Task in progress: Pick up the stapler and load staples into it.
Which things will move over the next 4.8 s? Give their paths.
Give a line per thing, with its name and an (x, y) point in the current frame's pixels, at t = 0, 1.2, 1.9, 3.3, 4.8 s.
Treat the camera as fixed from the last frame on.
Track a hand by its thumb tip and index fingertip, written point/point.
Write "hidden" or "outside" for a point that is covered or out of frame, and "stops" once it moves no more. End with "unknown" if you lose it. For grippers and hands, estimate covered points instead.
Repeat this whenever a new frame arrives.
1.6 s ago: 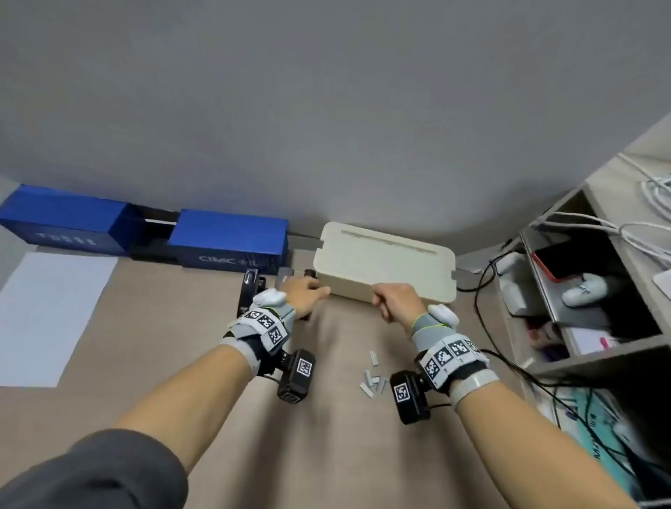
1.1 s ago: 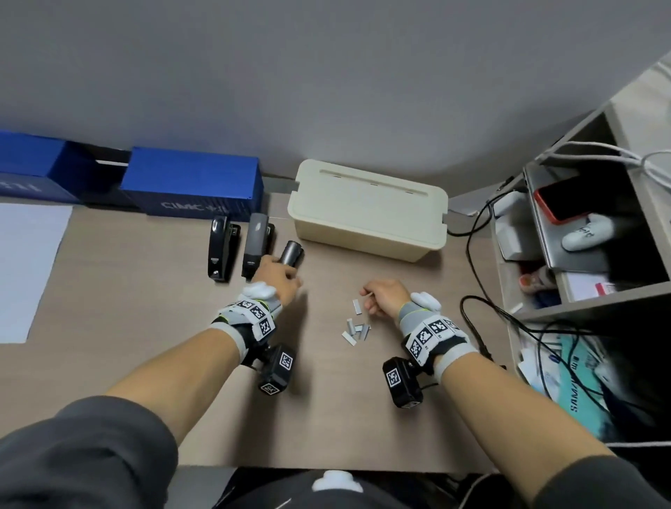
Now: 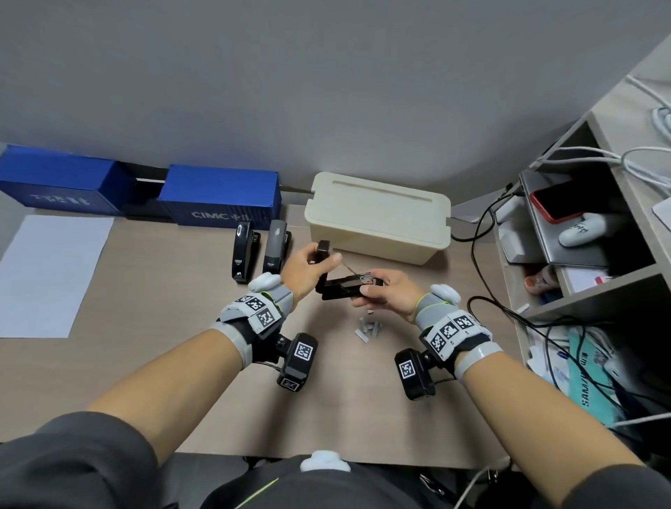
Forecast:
slim black stapler: (338, 285) (297, 286) (308, 287) (307, 290) (287, 311)
small silver staple strip: hidden hidden (353, 280) (339, 290) (309, 311)
left hand: (340, 255)/(332, 261) (288, 272)/(290, 279) (299, 275)/(301, 281) (302, 273)/(305, 281) (281, 301)/(285, 305)
right hand: (361, 289)/(353, 283) (366, 311)/(367, 303) (359, 287)/(357, 277) (339, 289)/(341, 287) (358, 337)/(365, 342)

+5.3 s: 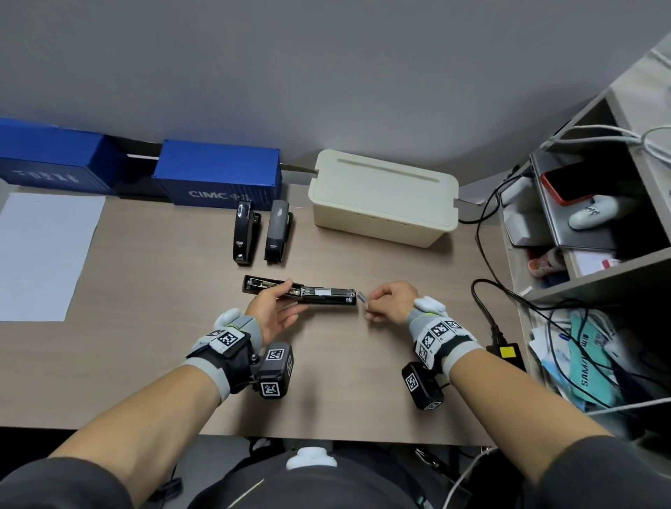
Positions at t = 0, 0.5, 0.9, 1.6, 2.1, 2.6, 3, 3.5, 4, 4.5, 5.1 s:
slim black stapler: (300, 292) (297, 289) (289, 292) (281, 283) (281, 284) (286, 286) (289, 286) (293, 284) (302, 275) (332, 266) (314, 251)
small silver staple strip: (323, 293) (319, 289) (311, 292) (306, 278) (308, 279) hidden hidden hidden hidden hidden hidden
small silver staple strip: (363, 297) (365, 281) (363, 289) (361, 265) (345, 264) (338, 274) (338, 274) (338, 275) hidden hidden hidden
left hand: (294, 281)/(297, 287) (290, 278)/(293, 284) (282, 282)/(287, 288) (276, 266)/(280, 270) (276, 268)/(279, 274) (281, 267)/(283, 273) (283, 267)/(285, 273) (286, 266)/(290, 273) (291, 258)/(296, 265) (311, 270)/(314, 258) (314, 269)/(313, 261)
right hand: (367, 310)/(368, 306) (365, 289)/(365, 295) (362, 289)/(366, 300) (365, 277)/(360, 263) (349, 270)/(340, 261) (343, 272)/(338, 266) (343, 271)/(337, 268) (342, 273)/(337, 269) (342, 286)/(339, 268) (348, 277)/(343, 261) (305, 241)/(319, 237)

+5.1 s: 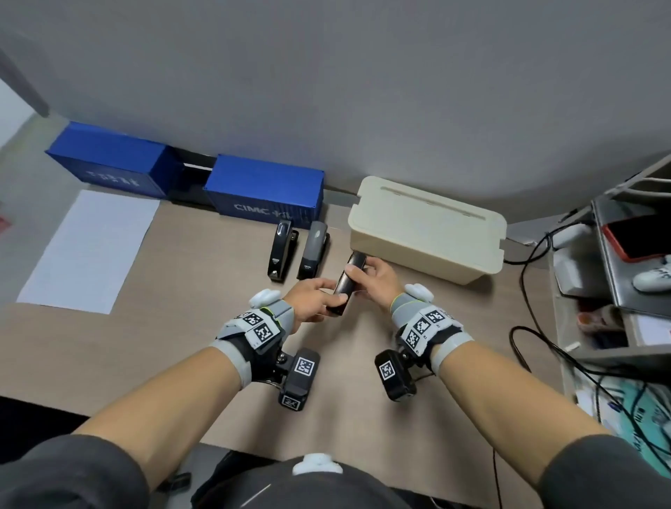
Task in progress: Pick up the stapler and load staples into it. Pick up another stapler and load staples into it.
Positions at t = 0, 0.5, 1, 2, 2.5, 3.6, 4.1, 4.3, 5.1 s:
slim black stapler: (347, 282) (340, 277) (330, 253) (335, 254) stops
grey stapler: (313, 250) (313, 250) (313, 250) (298, 261) (340, 277) (340, 297) (327, 313) stops
large glossy black stapler: (282, 250) (282, 239) (256, 233) (256, 241) stops
left hand: (345, 297)/(344, 288) (292, 254)/(271, 233) (261, 243)/(253, 227) (298, 267)/(298, 251) (353, 289)/(346, 270) (330, 287)/(330, 293) (315, 304)/(317, 310) stops
right hand: (339, 268)/(353, 264) (331, 275)/(344, 273) (327, 250)/(338, 253) (353, 289)/(353, 290) (363, 279)/(360, 269) (405, 318)/(407, 311) (402, 347)/(404, 341) (401, 352)/(408, 351) (408, 347)/(414, 346)

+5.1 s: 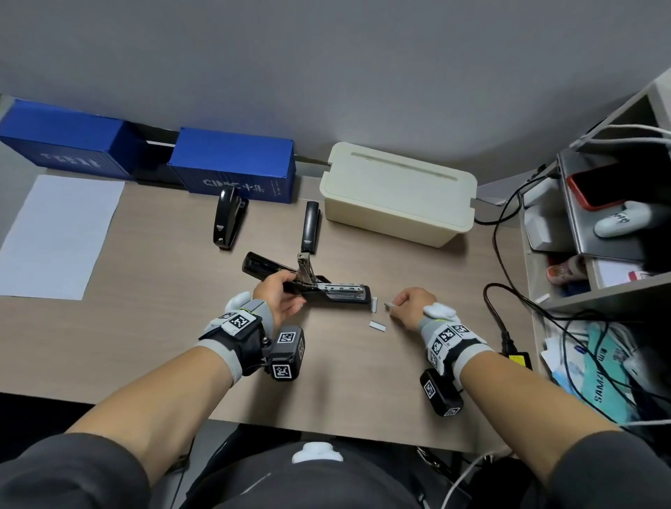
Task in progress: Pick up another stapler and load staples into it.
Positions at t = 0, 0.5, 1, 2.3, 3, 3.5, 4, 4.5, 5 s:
grey stapler: (307, 284) (316, 272) (314, 266) (301, 274) (298, 279) (300, 278) (302, 280) (306, 277) (306, 273)
small silver staple strip: (390, 305) (366, 266) (343, 267) hidden hidden hidden hidden hidden hidden
small silver staple strip: (374, 304) (374, 304) (374, 304) (374, 304) (370, 304) (374, 303) (372, 299) (372, 268) (356, 271)
left hand: (295, 277)/(298, 281) (303, 262)/(303, 264) (305, 254)/(305, 257) (291, 266)/(294, 270) (287, 268)/(289, 274) (290, 268)/(292, 274) (291, 271)/(293, 276) (294, 266)/(295, 269) (293, 263)/(294, 268)
right hand: (388, 309)/(394, 309) (373, 272)/(366, 266) (351, 267)/(349, 261) (382, 303)/(385, 306) (374, 301)/(376, 306) (386, 290)/(390, 289) (375, 304)/(375, 299) (377, 273)/(366, 269) (358, 274)/(354, 269)

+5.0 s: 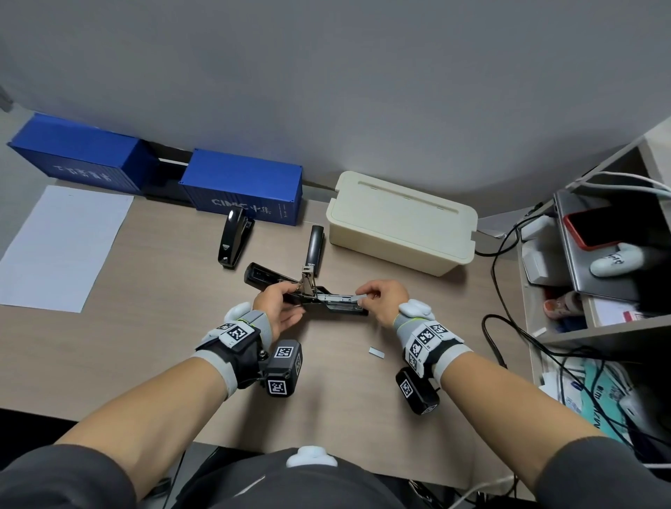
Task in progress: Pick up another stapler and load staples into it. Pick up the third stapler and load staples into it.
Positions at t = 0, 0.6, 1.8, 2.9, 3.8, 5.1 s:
grey stapler: (307, 296) (306, 298) (324, 277) (270, 249) (282, 243) (282, 243)
large glossy black stapler: (235, 237) (235, 237) (235, 237) (235, 237) (237, 230) (324, 278)
left hand: (297, 287)/(296, 291) (295, 289)/(296, 293) (320, 285)/(314, 263) (280, 253)/(267, 240) (247, 230)/(226, 208) (332, 283)/(325, 270)
right hand: (360, 300)/(356, 295) (363, 302)/(356, 297) (348, 302)/(347, 283) (310, 251)/(312, 252) (301, 253)/(317, 245) (356, 271)/(342, 273)

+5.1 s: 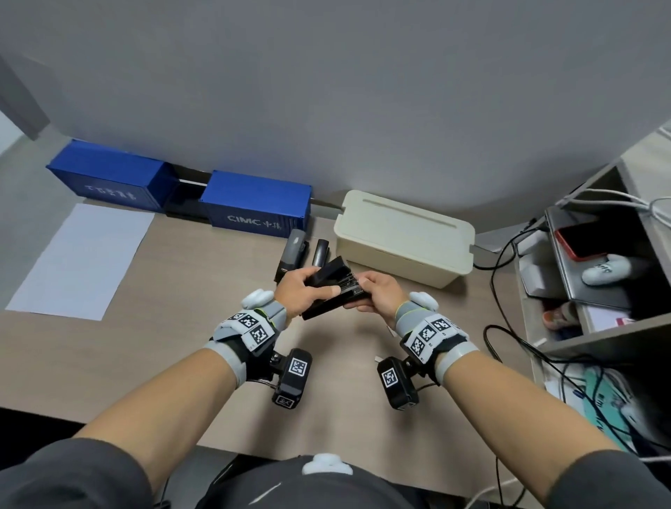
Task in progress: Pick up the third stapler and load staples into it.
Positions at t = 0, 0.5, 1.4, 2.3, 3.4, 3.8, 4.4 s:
large glossy black stapler: (332, 287) (347, 281) (344, 289) (323, 328) (323, 318) stops
small silver staple strip: (379, 359) (379, 359) (379, 359) (382, 360) (364, 316) stops
left hand: (341, 288)/(334, 278) (319, 293)/(327, 280) (353, 296)/(347, 283) (328, 331)/(325, 319) (327, 328)/(329, 309) stops
right hand: (362, 279)/(349, 281) (381, 280)/(367, 280) (370, 287)/(367, 287) (379, 366)/(383, 358) (361, 321)/(358, 314) (361, 324)/(357, 319) (365, 319)/(361, 315)

